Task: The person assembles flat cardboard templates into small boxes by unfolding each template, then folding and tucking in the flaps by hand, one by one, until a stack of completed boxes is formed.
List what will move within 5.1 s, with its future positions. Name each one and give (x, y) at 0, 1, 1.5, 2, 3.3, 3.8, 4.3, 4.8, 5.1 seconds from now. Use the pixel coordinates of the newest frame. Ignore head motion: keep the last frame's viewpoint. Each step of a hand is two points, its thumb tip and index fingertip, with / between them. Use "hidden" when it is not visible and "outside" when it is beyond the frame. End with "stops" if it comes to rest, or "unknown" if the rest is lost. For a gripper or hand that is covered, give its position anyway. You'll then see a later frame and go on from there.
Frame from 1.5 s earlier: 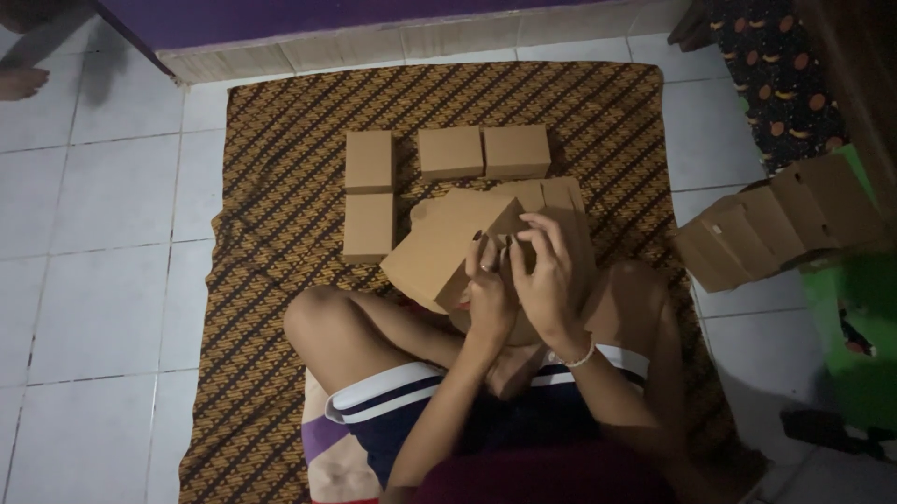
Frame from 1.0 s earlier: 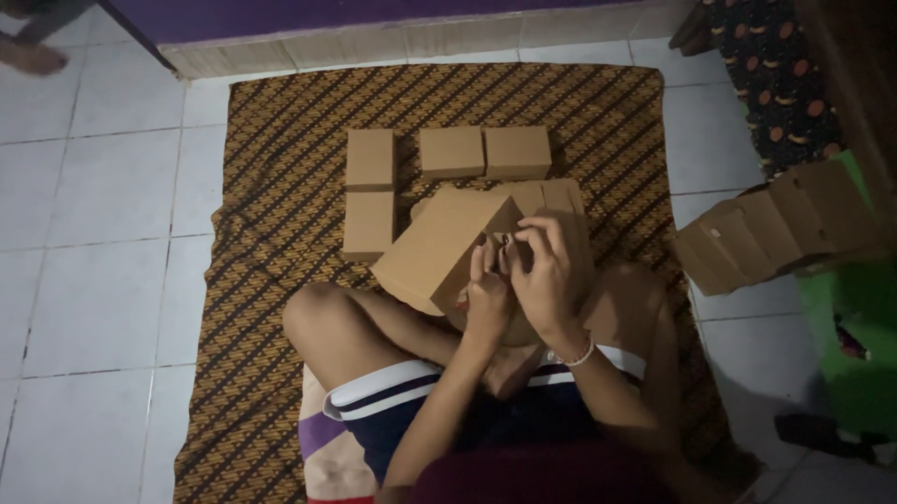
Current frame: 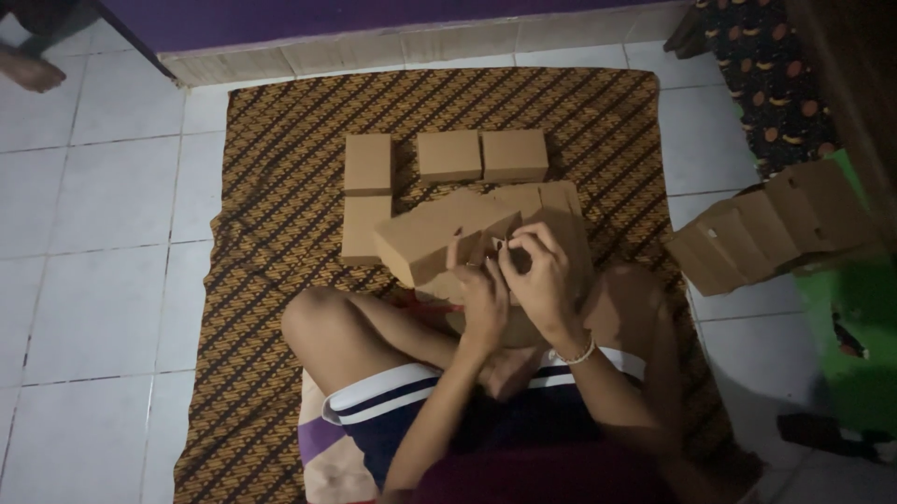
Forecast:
brown cardboard box: (448, 241) (443, 256) (440, 254) (452, 260) (456, 255) (461, 243) (464, 247) (466, 243) (479, 243)
left hand: (495, 261)/(458, 239) (492, 271)/(490, 241) (493, 271)/(487, 250) (508, 268)/(466, 229) (505, 277)/(478, 233) (510, 272)/(435, 229) (490, 246)/(445, 215) (508, 263)/(482, 267) (520, 264)/(489, 223)
right hand: (503, 246)/(509, 251) (506, 250)/(511, 250) (508, 249)/(511, 244) (511, 246)/(516, 247) (501, 253)/(495, 243) (503, 268)/(491, 236) (496, 261)/(518, 228) (511, 259)/(522, 224) (514, 257)/(513, 218)

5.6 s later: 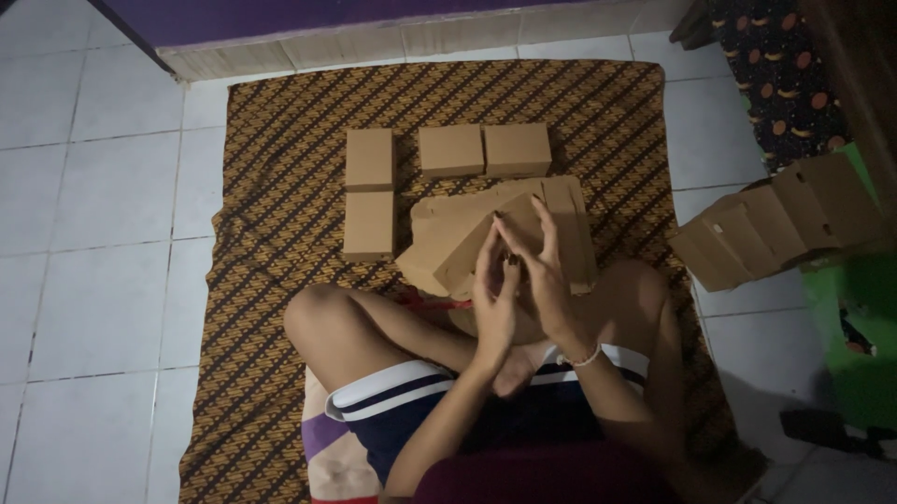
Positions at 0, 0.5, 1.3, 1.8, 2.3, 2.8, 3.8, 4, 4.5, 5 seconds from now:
brown cardboard box: (474, 248) (459, 235) (503, 220) (514, 204) (507, 218) (501, 222) (494, 222) (490, 225) (487, 231) (474, 234)
left hand: (519, 265)/(496, 224) (503, 260)/(491, 232) (520, 283)/(533, 274) (446, 251)/(409, 226) (438, 262)/(460, 255) (434, 256)/(461, 250) (441, 256)/(475, 250) (437, 253)/(474, 241) (436, 252)/(456, 245) (445, 256)/(464, 246)
right hand: (513, 265)/(497, 221) (517, 259)/(525, 216) (536, 236)/(567, 177) (587, 200)/(612, 194) (575, 222)/(614, 174) (553, 262)/(585, 196) (543, 263)/(566, 189) (532, 278)/(550, 207) (530, 290)/(544, 219) (516, 291)/(513, 234)

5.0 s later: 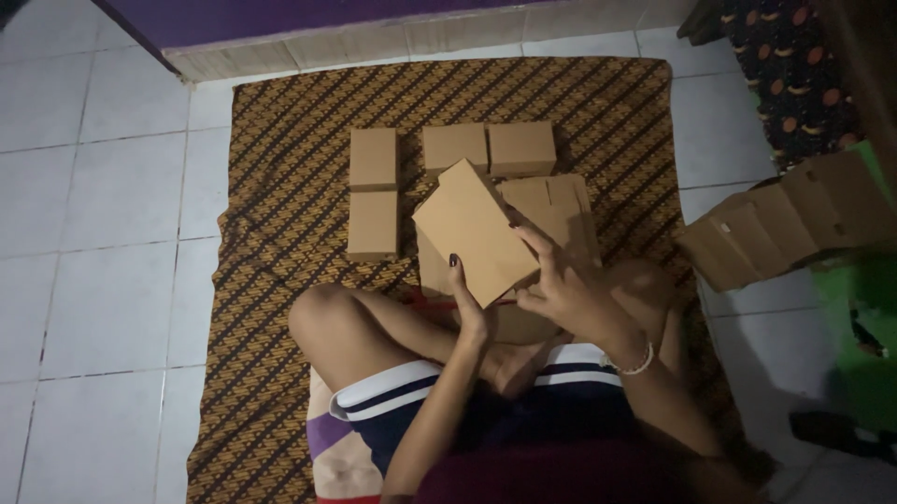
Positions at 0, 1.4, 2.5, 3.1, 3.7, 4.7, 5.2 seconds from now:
brown cardboard box: (476, 232) (487, 253) (487, 247) (472, 275) (479, 266) (373, 225) (360, 222)
left hand: (448, 255)/(467, 245) (482, 279)/(422, 225) (482, 252)/(429, 218) (381, 262)/(403, 229) (457, 283)/(425, 237) (354, 304)/(317, 298) (357, 297)/(340, 289)
right hand: (519, 290)/(516, 232) (534, 298)/(549, 235) (538, 306)/(535, 239) (505, 326)/(500, 292) (529, 283)/(520, 262) (407, 210)/(427, 190) (388, 198)/(403, 181)

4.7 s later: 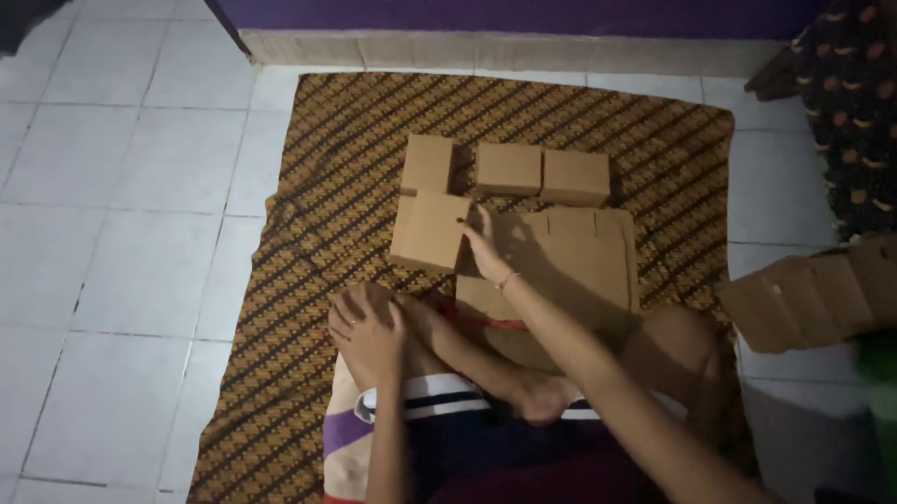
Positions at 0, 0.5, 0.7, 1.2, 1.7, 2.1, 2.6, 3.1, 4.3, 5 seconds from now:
brown cardboard box: (430, 231) (411, 224) (406, 224) (427, 227) stops
cardboard box template: (549, 266) (549, 266) (549, 266) (549, 266) (549, 266) (548, 264) (562, 270) (574, 268) (502, 258) (547, 232)
left hand: (393, 304)/(358, 292) (396, 298)/(380, 287) (396, 296)/(379, 285) (395, 298)/(379, 290) (388, 300)/(372, 295) (387, 303)/(374, 300) (389, 301)/(375, 293) (492, 274)/(476, 249) (468, 233)/(462, 214) (472, 236)/(490, 193)
right hand: (454, 219)/(476, 202) (436, 203)/(451, 189) (431, 208)/(444, 194) (465, 233)/(477, 211) (589, 302)/(605, 289) (616, 266)/(626, 270) (626, 268)/(627, 270) (609, 242)/(610, 237) (500, 312)/(517, 272) (636, 215)/(640, 186)

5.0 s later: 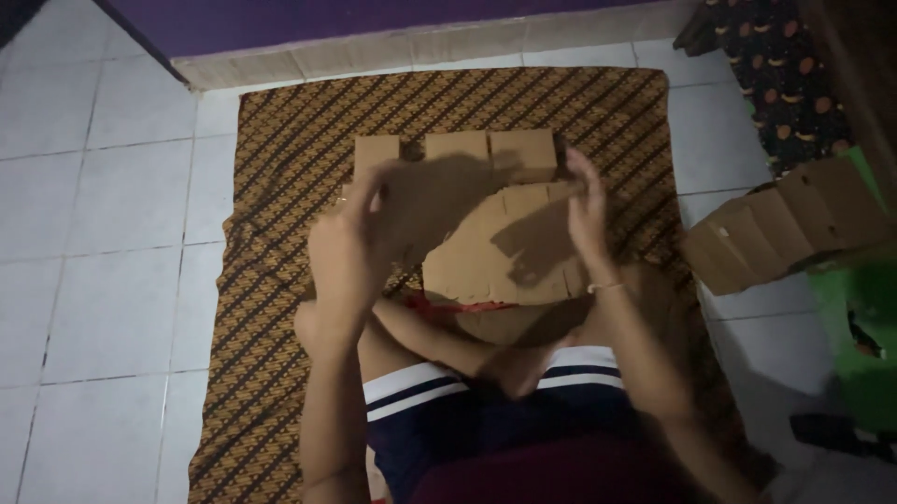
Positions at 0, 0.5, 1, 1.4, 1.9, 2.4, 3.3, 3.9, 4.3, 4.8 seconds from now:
cardboard box template: (442, 196) (494, 241) (509, 244) (514, 248) (516, 227) (516, 225) (483, 224) (478, 225) (474, 215) (504, 219)
left hand: (389, 215)/(397, 171) (416, 227)/(456, 184) (483, 220)/(463, 252) (494, 238)/(486, 240) (521, 252)/(516, 231) (532, 256)/(528, 233) (503, 259)/(497, 233) (508, 259)/(500, 230) (496, 252)/(486, 231) (521, 263)/(509, 238)
right hand: (564, 180)/(563, 152) (546, 220)/(549, 206) (546, 235)/(549, 240) (565, 227)/(564, 231) (577, 216)/(582, 218) (557, 233)/(563, 236) (522, 249)/(528, 249) (523, 245)/(527, 249) (508, 259)/(506, 263) (532, 268)/(581, 218)

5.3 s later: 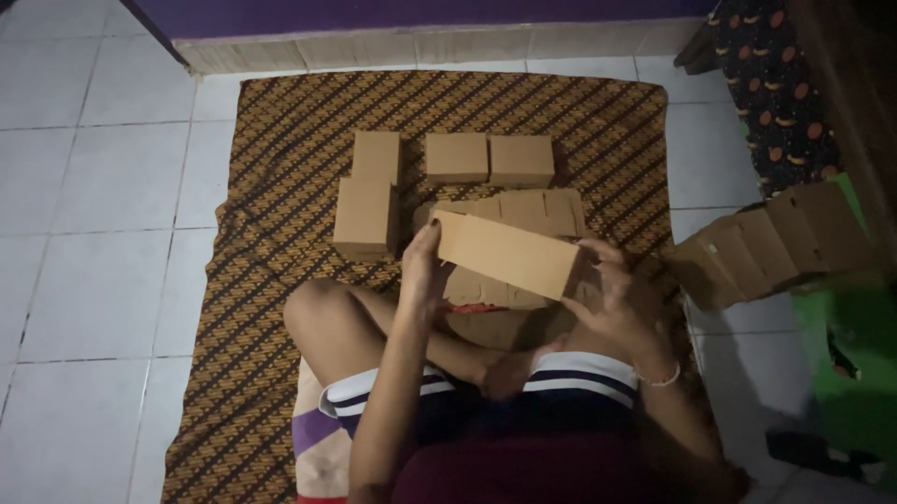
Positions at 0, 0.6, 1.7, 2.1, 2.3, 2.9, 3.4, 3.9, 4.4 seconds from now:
cardboard box template: (505, 255) (524, 255) (492, 259) (494, 254) (488, 249) (492, 240) (492, 241) (490, 238) (511, 233)
left hand: (435, 222)/(446, 224) (518, 261)/(510, 260) (545, 263)/(547, 269) (542, 251)/(547, 253) (542, 244)/(545, 250) (536, 244)/(539, 251) (533, 242)/(538, 246) (538, 247)/(545, 248) (546, 246)/(538, 262)
right hand: (560, 296)/(587, 257) (564, 251)/(563, 227) (555, 234)/(564, 233) (553, 237)/(563, 235) (552, 240)/(565, 236) (548, 235)/(568, 238) (549, 231)/(562, 235) (548, 237)/(565, 232) (561, 264)/(550, 241)

